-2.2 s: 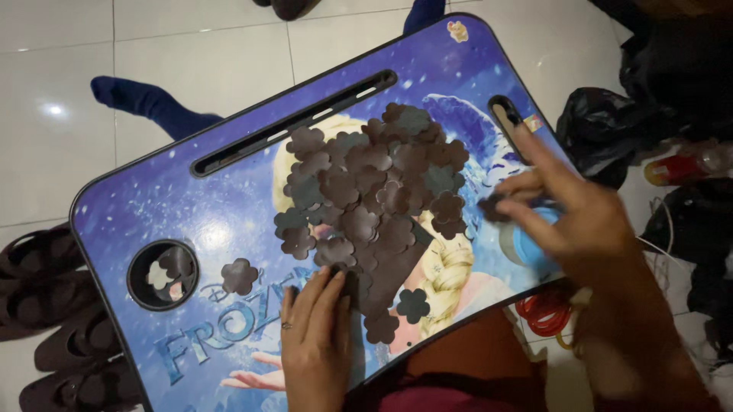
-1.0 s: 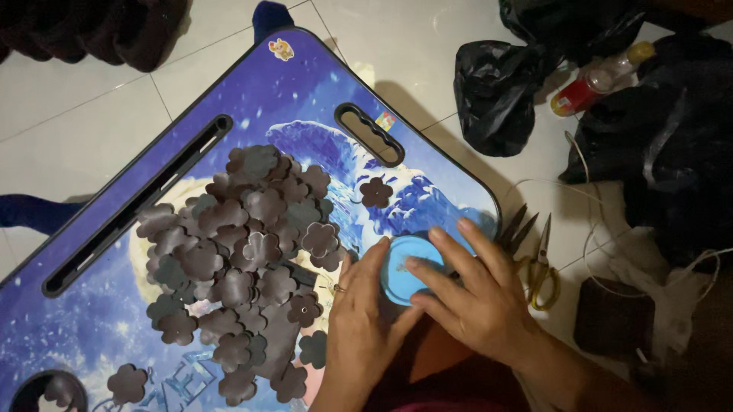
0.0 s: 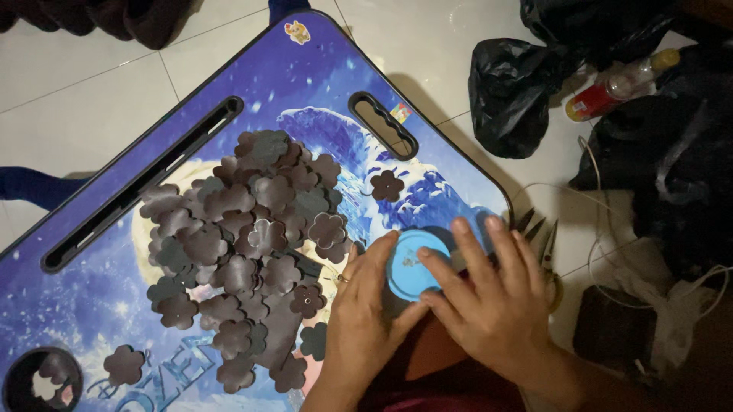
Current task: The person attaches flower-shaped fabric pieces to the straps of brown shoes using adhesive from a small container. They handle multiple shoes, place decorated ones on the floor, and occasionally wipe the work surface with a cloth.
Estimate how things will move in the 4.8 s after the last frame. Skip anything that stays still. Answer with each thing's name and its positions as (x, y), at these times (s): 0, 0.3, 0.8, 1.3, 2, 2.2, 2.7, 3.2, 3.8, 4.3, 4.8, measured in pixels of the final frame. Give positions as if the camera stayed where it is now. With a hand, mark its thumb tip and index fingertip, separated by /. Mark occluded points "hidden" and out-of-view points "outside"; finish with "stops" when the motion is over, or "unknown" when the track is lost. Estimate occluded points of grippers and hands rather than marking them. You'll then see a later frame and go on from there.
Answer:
small container with blue lid: (416, 267) (418, 272) (417, 266) (417, 268) (418, 266) (415, 262) (421, 269) (334, 125) hidden hidden hidden
left hand: (428, 301)/(390, 239) (433, 304)/(393, 241) (427, 299)/(388, 234) (429, 297)/(389, 237) (417, 304)/(364, 231) (414, 299)/(366, 228) (428, 299)/(395, 238) (363, 161)/(308, 104) (486, 245)/(459, 212) (495, 279)/(483, 245) (509, 304)/(508, 272)
right hand: (426, 291)/(427, 255) (440, 285)/(431, 260) (430, 287)/(412, 262) (445, 273)/(436, 248) (410, 299)/(448, 222) (397, 292)/(429, 210) (574, 258)/(589, 243) (505, 341)/(508, 333) (717, 354)/(718, 347) outside outside

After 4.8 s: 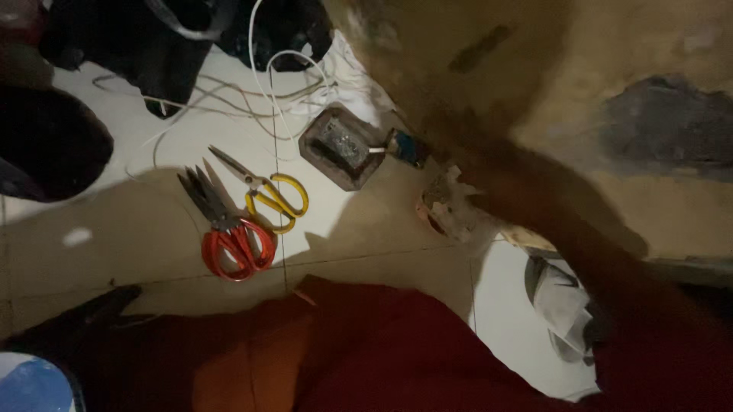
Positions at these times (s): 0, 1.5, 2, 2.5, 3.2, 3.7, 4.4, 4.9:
plastic bottle with red label: outside outside outside (27, 131) hidden hidden (107, 388) hidden
white cloth: (456, 206) hidden hidden hidden hidden outside (20, 395) (14, 278)
right hand: (468, 183)/(463, 169) outside outside outside outside outside (45, 385)/(54, 371) (12, 285)/(14, 260)

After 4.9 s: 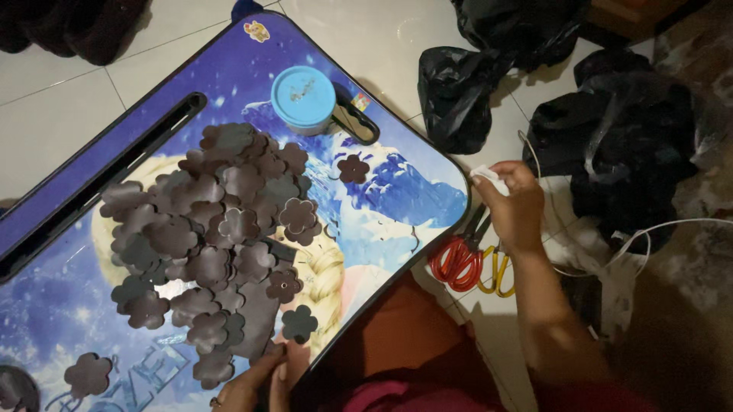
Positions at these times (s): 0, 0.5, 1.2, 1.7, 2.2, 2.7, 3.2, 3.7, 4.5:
white cloth: (487, 179) (518, 176) (564, 173) (545, 168) (526, 163) (506, 158) (312, 345) (209, 339) (209, 346)
pile of brown fabric flowers: (206, 235) (206, 235) (231, 207) (232, 211) (231, 215) (220, 206) (209, 222) stops
left hand: (283, 361)/(276, 348) (275, 331)/(266, 307) (307, 281)/(261, 231) (243, 306)/(224, 302) (306, 194)/(295, 163) (219, 257)/(208, 243) (222, 357)/(195, 346) (211, 373)/(189, 369) (207, 376)/(185, 371)
right hand: (479, 178)/(486, 171) (476, 175)/(471, 165) (556, 162)/(553, 164) (531, 171)/(528, 166) (463, 175)/(472, 156) (504, 162)/(500, 153) (309, 332)/(293, 323) (232, 345)/(197, 334) (236, 355)/(202, 344)

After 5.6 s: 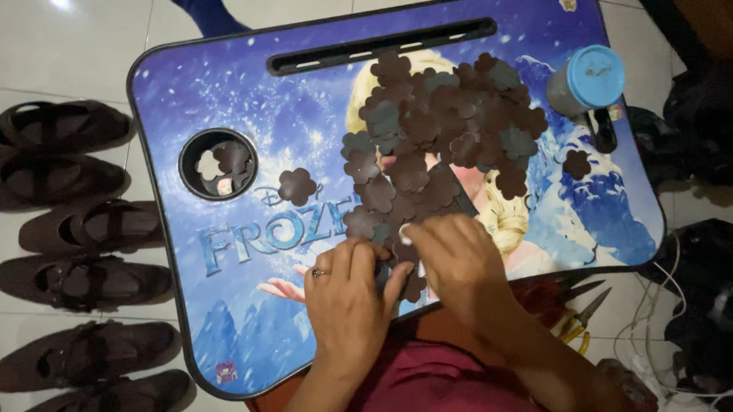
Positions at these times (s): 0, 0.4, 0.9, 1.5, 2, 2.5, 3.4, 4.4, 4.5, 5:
plastic bottle with red label: hidden hidden (658, 257) (668, 263) (677, 269) hidden hidden hidden hidden hidden
white cloth: (407, 235) (543, 256) (671, 269) (665, 258) (688, 287) (685, 248) hidden (715, 243) (704, 243) (414, 233)
plain brown fabric flower: (396, 246) (373, 263) (348, 281) (362, 280) (412, 293) (370, 288) hidden (217, 164) stops
left hand: (406, 267)/(381, 256) (411, 271)/(411, 228) (378, 276)/(367, 263) (389, 296)/(398, 281) (422, 297)/(412, 310) (411, 283)/(412, 268) (350, 144)/(337, 108) (457, 222)/(453, 208) (449, 233)/(451, 206) (429, 281)/(424, 248)
right hand: (424, 251)/(409, 228) (568, 238)/(568, 226) (680, 264)/(683, 255) (666, 263)/(678, 251) (701, 274)/(690, 268) (676, 236)/(706, 232) (645, 209)/(659, 201) (722, 247)/(718, 242) (703, 249)/(701, 243) (428, 247)/(415, 225)

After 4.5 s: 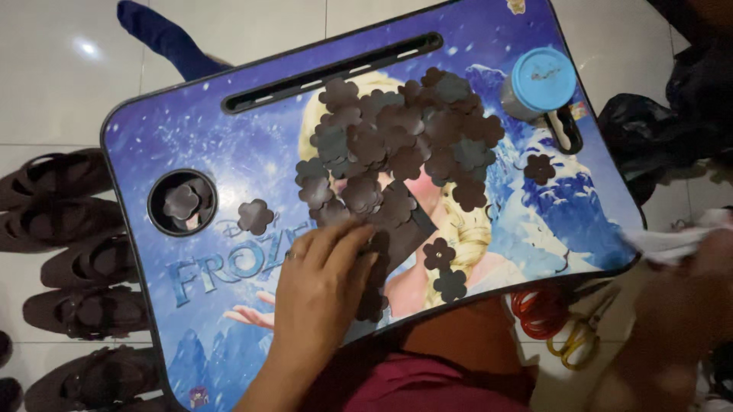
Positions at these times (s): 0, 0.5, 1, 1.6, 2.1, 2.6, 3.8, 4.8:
white cloth: (676, 243) (340, 260) (361, 261) (341, 247) (329, 262) (331, 266) (356, 286) (395, 274)
left hand: (370, 258)/(367, 232) (363, 305)/(352, 274) (353, 303)/(342, 271) (353, 307)/(342, 275) (355, 313)/(344, 278) (352, 311)/(342, 278) (349, 314)/(338, 289) (342, 292)/(355, 248)
right hand: (675, 249)/(673, 243) (357, 273)/(338, 252) (375, 281)/(359, 255) (353, 253)/(340, 239) (350, 274)/(330, 257) (348, 274)/(333, 263) (374, 306)/(357, 282) (404, 286)/(397, 273)

